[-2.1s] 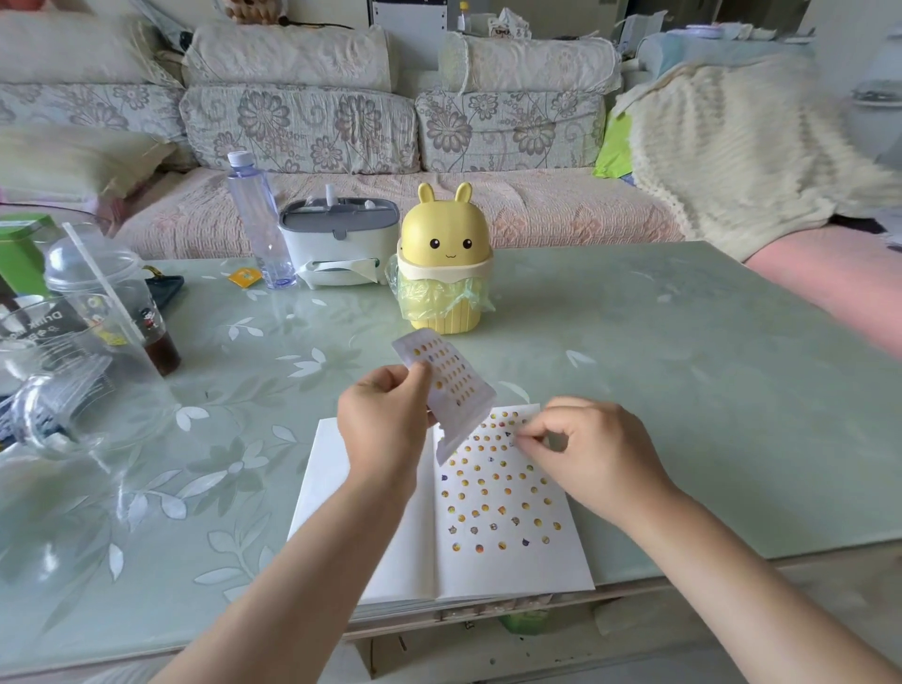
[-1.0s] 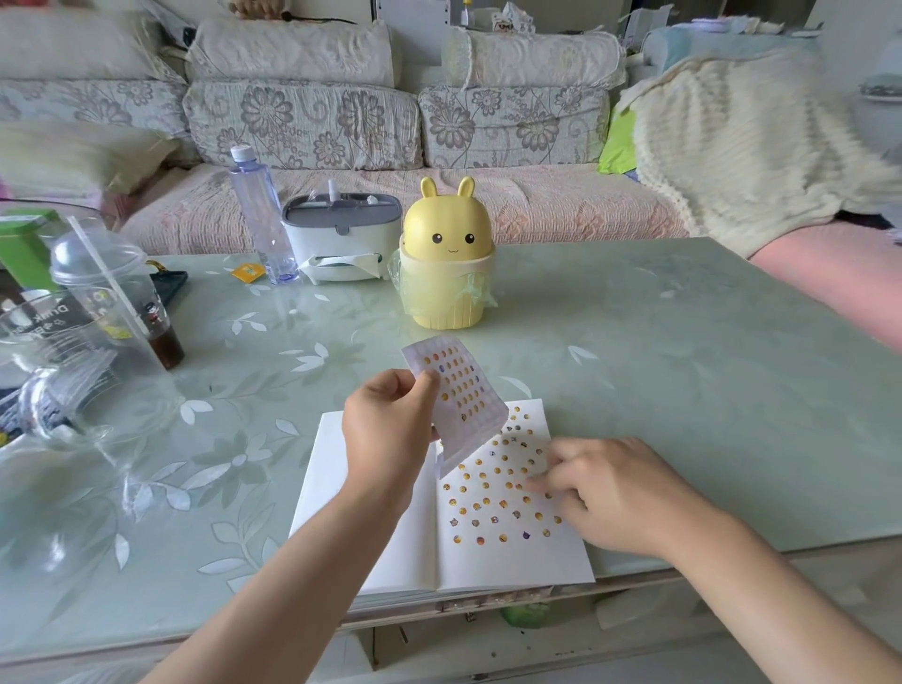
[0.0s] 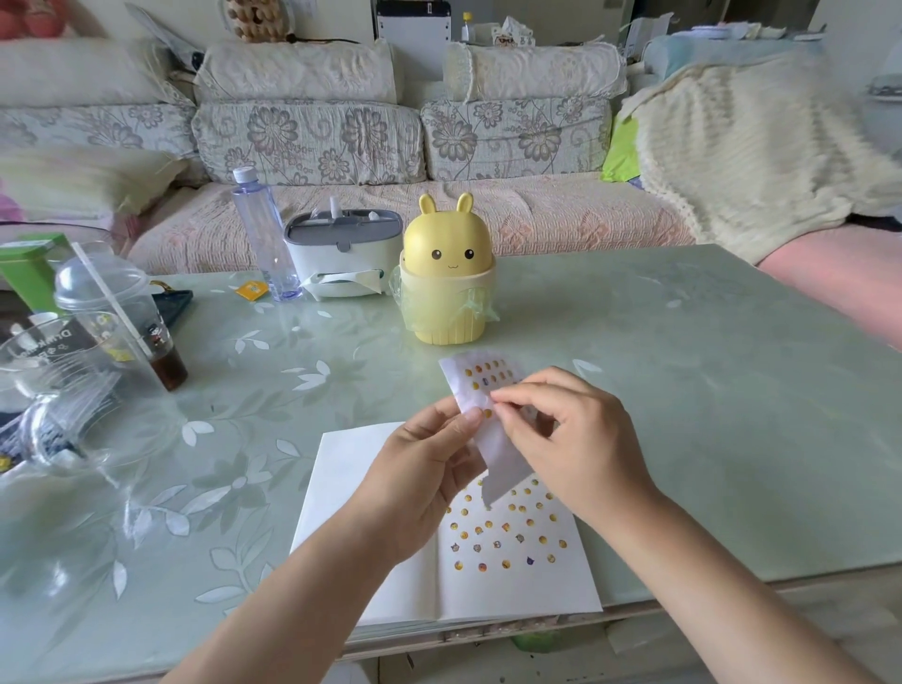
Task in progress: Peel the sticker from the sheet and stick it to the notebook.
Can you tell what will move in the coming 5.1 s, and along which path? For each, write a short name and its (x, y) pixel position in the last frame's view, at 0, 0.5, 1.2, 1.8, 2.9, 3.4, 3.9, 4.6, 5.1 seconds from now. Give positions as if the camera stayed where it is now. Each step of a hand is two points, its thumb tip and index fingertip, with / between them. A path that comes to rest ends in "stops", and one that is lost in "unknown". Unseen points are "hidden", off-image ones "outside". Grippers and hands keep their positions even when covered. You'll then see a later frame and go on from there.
sticker sheet: (488, 412) (487, 449) (486, 432) (445, 421) (491, 422) (481, 450) (487, 450) (482, 452) (485, 467)
left hand: (481, 416)/(500, 407) (476, 415)/(492, 411) (461, 404)/(468, 412) (420, 389)/(426, 392) (472, 408)/(487, 420) (465, 412)/(483, 421) (490, 421)/(495, 419) (457, 419)/(478, 426) (448, 424)/(452, 451)
right hand: (500, 403)/(495, 397) (489, 417)/(484, 422) (514, 402)/(506, 410) (519, 529)/(539, 552) (500, 418)/(491, 401) (492, 410)/(485, 413) (491, 416)/(484, 412) (492, 395)/(484, 393) (476, 400)/(467, 377)

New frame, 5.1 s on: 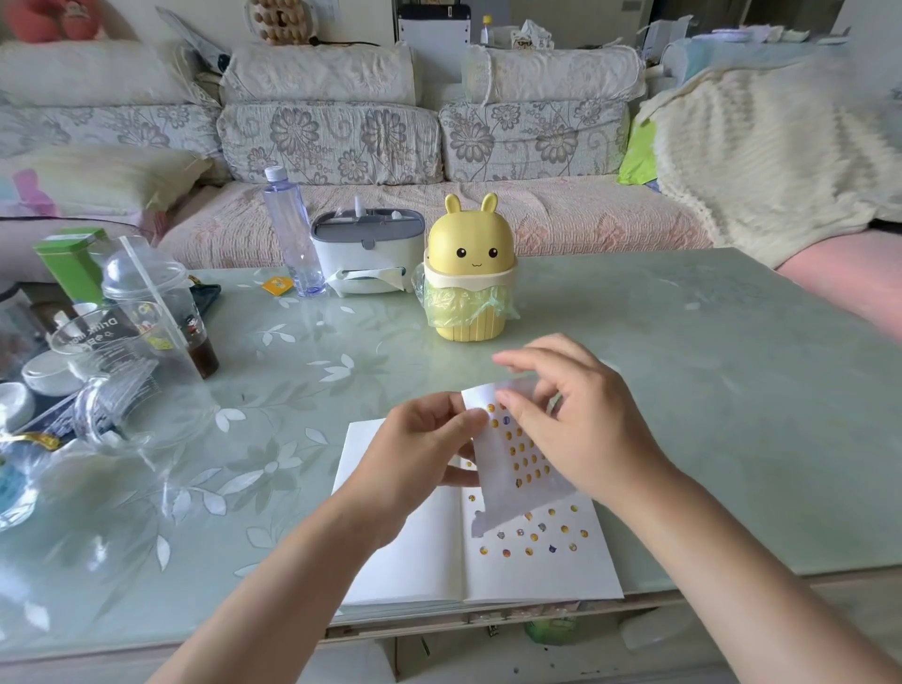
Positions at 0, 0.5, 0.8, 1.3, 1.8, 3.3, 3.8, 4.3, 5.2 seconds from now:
sticker sheet: (513, 454) (500, 456) (504, 461) (501, 455) (466, 448) (426, 407) (441, 396) (449, 408) (470, 422)
left hand: (478, 412)/(481, 439) (482, 412)/(491, 424) (486, 419)/(497, 430) (482, 415)/(487, 426) (429, 412)/(437, 420) (396, 375)/(413, 384) (431, 383)/(451, 381) (433, 379)/(455, 390) (457, 386)/(471, 408)
right hand: (505, 390)/(497, 368) (494, 402)/(486, 416) (496, 411)/(506, 429) (499, 404)/(496, 416) (494, 423)/(492, 434) (433, 368)/(425, 362) (440, 369)/(441, 365) (444, 372)/(449, 387) (468, 383)/(470, 400)

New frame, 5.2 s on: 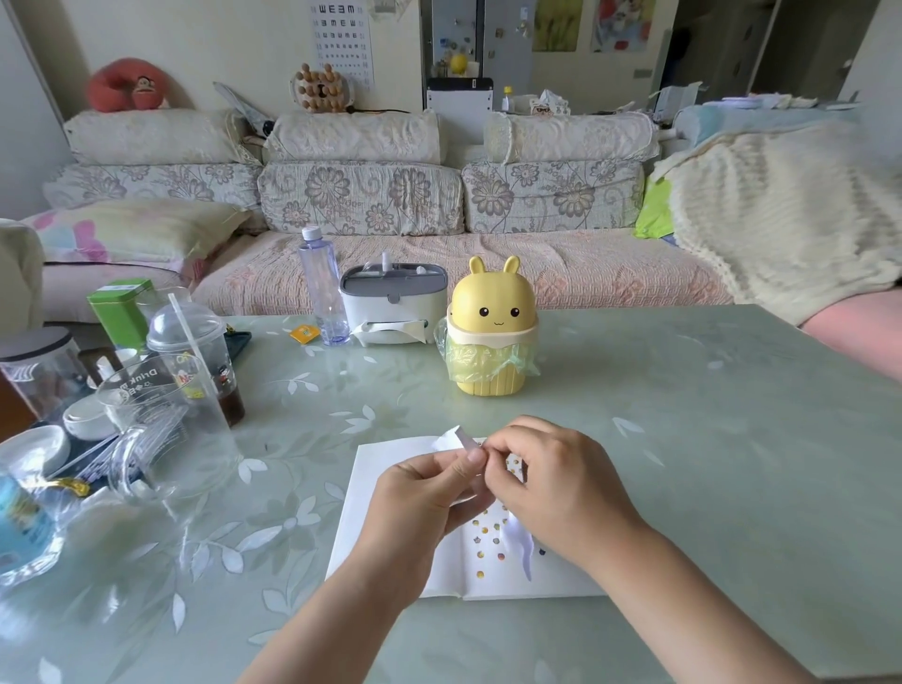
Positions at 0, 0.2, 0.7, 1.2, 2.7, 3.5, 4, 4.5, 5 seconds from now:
sticker sheet: (493, 491) (490, 495) (486, 487) (484, 482) (463, 458) (447, 449) (450, 450) (418, 451) (427, 455)
small round orange sticker: hidden hidden hidden hidden hidden hidden (472, 468) (498, 554) (508, 590)
left hand: (481, 453)/(494, 475) (478, 453)/(492, 473) (472, 449)/(480, 470) (462, 450)/(477, 462) (458, 459)/(466, 475) (449, 459)/(453, 470) (455, 456)/(454, 472) (408, 446)/(405, 465) (411, 453)/(410, 467)
right hand: (492, 451)/(493, 467) (485, 453)/(478, 460) (491, 445)/(490, 463) (480, 448)/(476, 450) (480, 456)/(475, 470) (467, 471)/(469, 483) (476, 468)/(473, 481) (507, 554)/(511, 557) (509, 582)/(506, 585)

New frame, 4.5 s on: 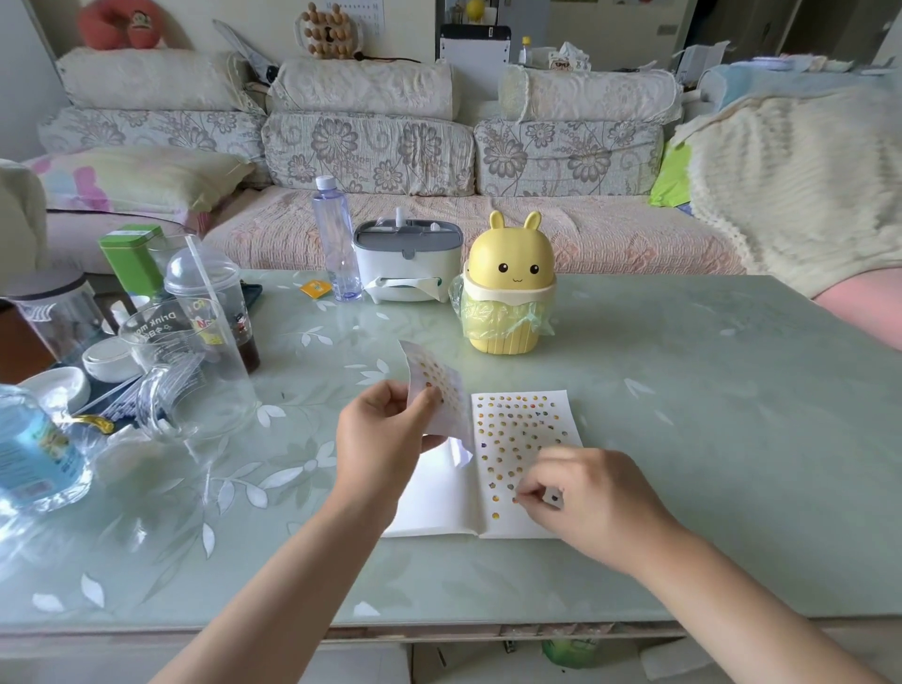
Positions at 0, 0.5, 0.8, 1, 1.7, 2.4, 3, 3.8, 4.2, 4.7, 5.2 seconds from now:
sticker sheet: (441, 398) (450, 401) (449, 405) (454, 407) (465, 428) (505, 417) (509, 425) (524, 447) (467, 414) (501, 432) (514, 430)
small round orange sticker: (516, 496) (523, 531) (527, 535) (526, 533) hidden hidden hidden hidden hidden hidden hidden
left hand: (431, 392)/(428, 411) (434, 399)/(433, 412) (434, 402)/(434, 416) (438, 403)/(438, 418) (448, 433)/(459, 427) (490, 426)/(494, 433) (499, 413)/(513, 426) (508, 422)/(522, 443) (437, 391)/(454, 403) (475, 408)/(488, 422) (515, 418)/(537, 426)
right hand: (525, 497)/(529, 499) (524, 523)/(521, 526) (531, 538)/(524, 534) (529, 541)/(527, 527) (527, 500)/(533, 511) (536, 443)/(522, 431) (524, 415)/(511, 418) (532, 409)/(528, 422) (553, 503)/(565, 517) (564, 472)/(553, 475) (540, 416)/(525, 414)

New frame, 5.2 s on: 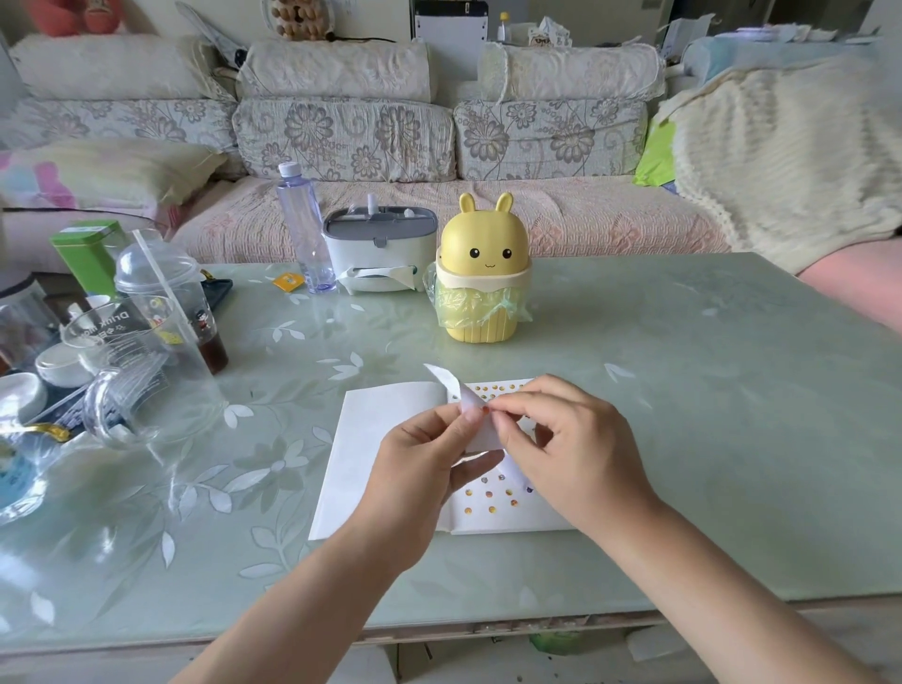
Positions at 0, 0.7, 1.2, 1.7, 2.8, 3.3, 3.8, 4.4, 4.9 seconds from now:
sticker sheet: (478, 423) (478, 445) (470, 444) (469, 445) (451, 414) (477, 421) (502, 399) (465, 415) (476, 435)
small round red-orange sticker: hidden hidden hidden (471, 417) (531, 504) (537, 512) stops
left hand: (478, 410)/(501, 418) (480, 420)/(496, 430) (471, 418)/(483, 428) (467, 410)/(488, 426) (430, 401)/(439, 408) (455, 409)/(462, 418) (463, 409)/(476, 409) (464, 412)/(482, 419) (484, 416)/(494, 418)
right hand: (503, 408)/(489, 406) (501, 418)/(499, 431) (486, 423)/(482, 432) (477, 421)/(472, 424) (549, 508)/(560, 522) (552, 524)/(537, 515) (534, 405)/(526, 405) (483, 399)/(473, 401) (496, 414)/(499, 429)

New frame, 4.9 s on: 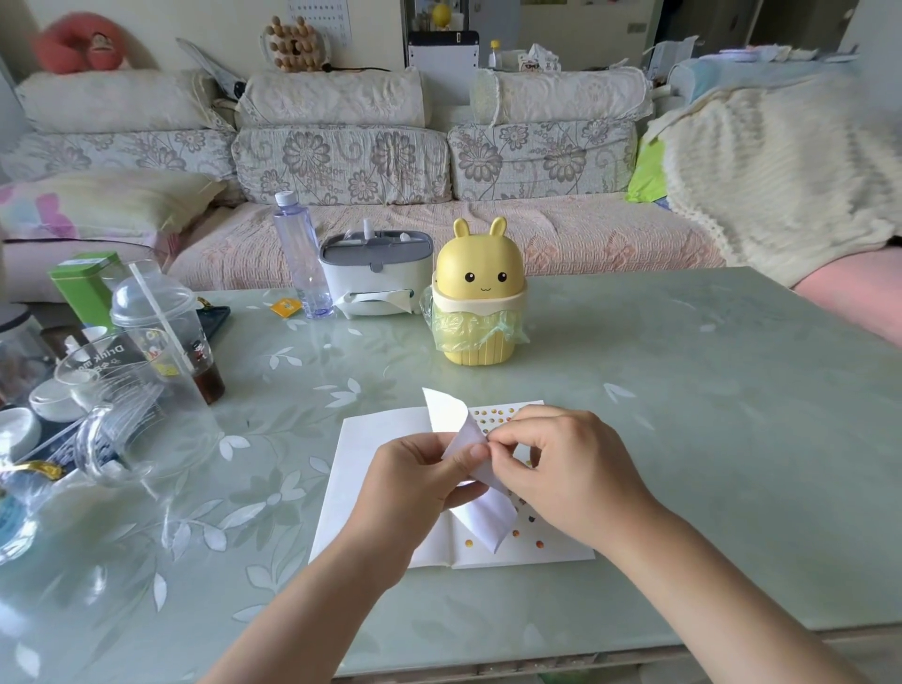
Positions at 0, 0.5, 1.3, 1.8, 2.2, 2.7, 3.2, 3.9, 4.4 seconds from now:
sticker sheet: (475, 465) (479, 458) (485, 443) (490, 436) (491, 435) (490, 429) (481, 448) (494, 447) (505, 446)
small round blue sticker: hidden (489, 438) (553, 526) (552, 541) stops
left hand: (483, 446)/(493, 448) (479, 442)/(495, 447) (463, 433)/(478, 433) (466, 431)/(481, 433) (463, 432)/(478, 431) (482, 432)/(500, 437) (472, 440)/(490, 440) (487, 448)/(501, 447) (495, 422)/(502, 441)
right hand: (495, 444)/(498, 459) (491, 438)/(486, 440) (563, 526)/(567, 537) (584, 543)/(545, 528) (581, 509)/(548, 497) (503, 429)/(492, 420) (489, 429)/(484, 438) (501, 427)/(497, 441) (515, 426)/(511, 446)

